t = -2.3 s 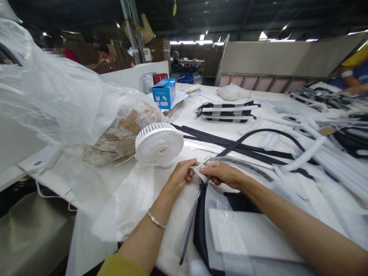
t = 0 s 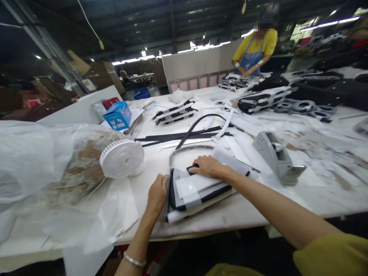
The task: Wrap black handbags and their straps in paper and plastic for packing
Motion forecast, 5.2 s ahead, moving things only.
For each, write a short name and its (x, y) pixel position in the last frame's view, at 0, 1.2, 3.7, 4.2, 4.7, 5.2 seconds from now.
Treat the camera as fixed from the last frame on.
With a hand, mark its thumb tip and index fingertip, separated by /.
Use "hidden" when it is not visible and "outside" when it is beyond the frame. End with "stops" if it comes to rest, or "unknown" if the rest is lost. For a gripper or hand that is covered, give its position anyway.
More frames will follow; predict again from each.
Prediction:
black handbag wrapped in paper and plastic: (202, 186) (211, 183) hidden hidden (219, 192) (219, 192)
coiled strap in plastic: hidden (331, 101) (322, 108) (292, 114) (235, 126) (190, 160)
left hand: (166, 177)/(166, 184) (191, 150)/(193, 141) unknown
right hand: (190, 170)/(195, 167) (213, 188)/(206, 169) (324, 116)/(321, 114) unknown

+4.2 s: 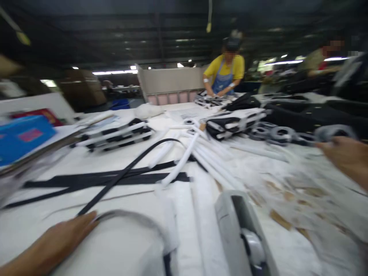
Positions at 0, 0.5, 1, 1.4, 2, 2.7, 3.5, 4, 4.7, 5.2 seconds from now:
coiled strap in plastic: (273, 164) outside outside (80, 270) (72, 270) outside (77, 270) (80, 270) (85, 265) outside
small white paper strip: hidden hidden hidden hidden hidden hidden (165, 190) (163, 193) (157, 201) (78, 228)

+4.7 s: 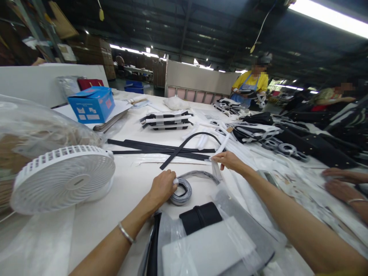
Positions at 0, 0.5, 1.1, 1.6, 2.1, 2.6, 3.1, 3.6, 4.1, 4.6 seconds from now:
small white paper strip: (216, 168) (204, 165) (189, 172) (192, 172) (183, 178) (179, 193) (175, 186) (175, 186) (177, 182) (176, 179)
left hand: (174, 183)/(174, 180) (190, 178)/(189, 172) (189, 177)/(185, 182) (183, 179)/(180, 177) (175, 188)/(172, 180) (170, 185)/(172, 180) (170, 184)/(172, 181) (170, 184)/(172, 180) (173, 184)/(174, 180) (174, 180)/(174, 178)
right hand: (213, 158)/(213, 162) (202, 150)/(202, 155) (211, 160)/(212, 159) (191, 164)/(193, 165) (188, 177)/(191, 176) (189, 200)/(182, 203) (183, 197)/(179, 202) (183, 199)/(180, 203) (183, 191)/(181, 196) (179, 182)/(177, 186)

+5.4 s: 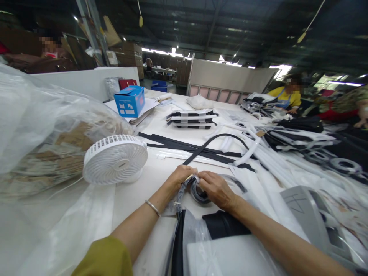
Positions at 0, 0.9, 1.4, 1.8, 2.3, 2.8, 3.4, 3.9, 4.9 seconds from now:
coiled strap in plastic: (201, 190) (203, 201) (203, 201) (203, 201) (202, 197) (199, 196) (199, 197) (202, 198) (203, 195)
small white paper strip: (194, 178) (196, 183) (194, 182) (193, 182) (195, 176) (194, 176) (195, 177) (197, 185) (198, 181)
left hand: (198, 171)/(194, 176) (197, 177)/(196, 180) (195, 177)/(194, 177) (196, 179)/(195, 179) (198, 179)/(195, 176) (198, 179)/(194, 178) stops
right hand: (200, 183)/(198, 186) (202, 182)/(198, 178) (199, 197)/(199, 197) (199, 197)/(199, 199) (202, 194)/(200, 196) (199, 190)/(196, 192) (199, 189)/(197, 192) (204, 188)/(201, 191) (198, 185)/(198, 178)

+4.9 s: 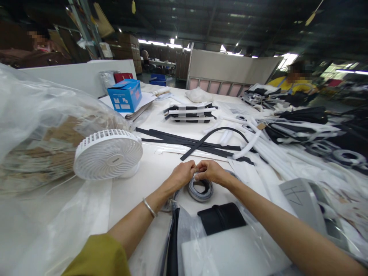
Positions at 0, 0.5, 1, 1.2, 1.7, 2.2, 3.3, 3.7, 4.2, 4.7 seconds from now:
coiled strap in plastic: (201, 189) (203, 190) (201, 193) (200, 193) (200, 194) (199, 196) (199, 197) (199, 194) stops
left hand: (196, 170)/(195, 173) (195, 185)/(195, 175) (194, 183)/(197, 181) (194, 184)/(197, 180) (195, 185)/(199, 180) (195, 182)/(195, 183) stops
right hand: (195, 179)/(196, 172) (195, 179)/(196, 176) (197, 175)/(198, 178) (194, 175)/(198, 178) (195, 176)/(196, 177) (196, 179)/(196, 181) (199, 182)/(196, 182) (363, 228)/(357, 224) (360, 245)/(352, 246) unknown

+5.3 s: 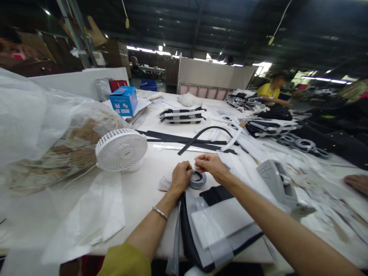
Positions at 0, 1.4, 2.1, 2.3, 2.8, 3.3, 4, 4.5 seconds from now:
black handbag wrapped in paper and plastic: (221, 221) (221, 221) (221, 221) (221, 221) (221, 221) (226, 212) (231, 213) (227, 214)
coiled strap in plastic: (197, 179) (198, 180) (197, 179) (197, 178) (194, 174) (198, 170) stops
left hand: (191, 170)/(192, 171) (189, 171)/(192, 172) (188, 170)/(191, 169) (186, 168)/(188, 167) (182, 162)/(183, 161) (184, 164)/(181, 162) (190, 168)/(186, 163) (217, 266)/(216, 212)
right hand: (194, 162)/(196, 159) (189, 171)/(193, 170) (193, 169)/(192, 167) (193, 172)/(192, 169) (191, 169)/(191, 167) (236, 172)/(237, 171) (241, 185)/(235, 171) (248, 210)/(237, 193)

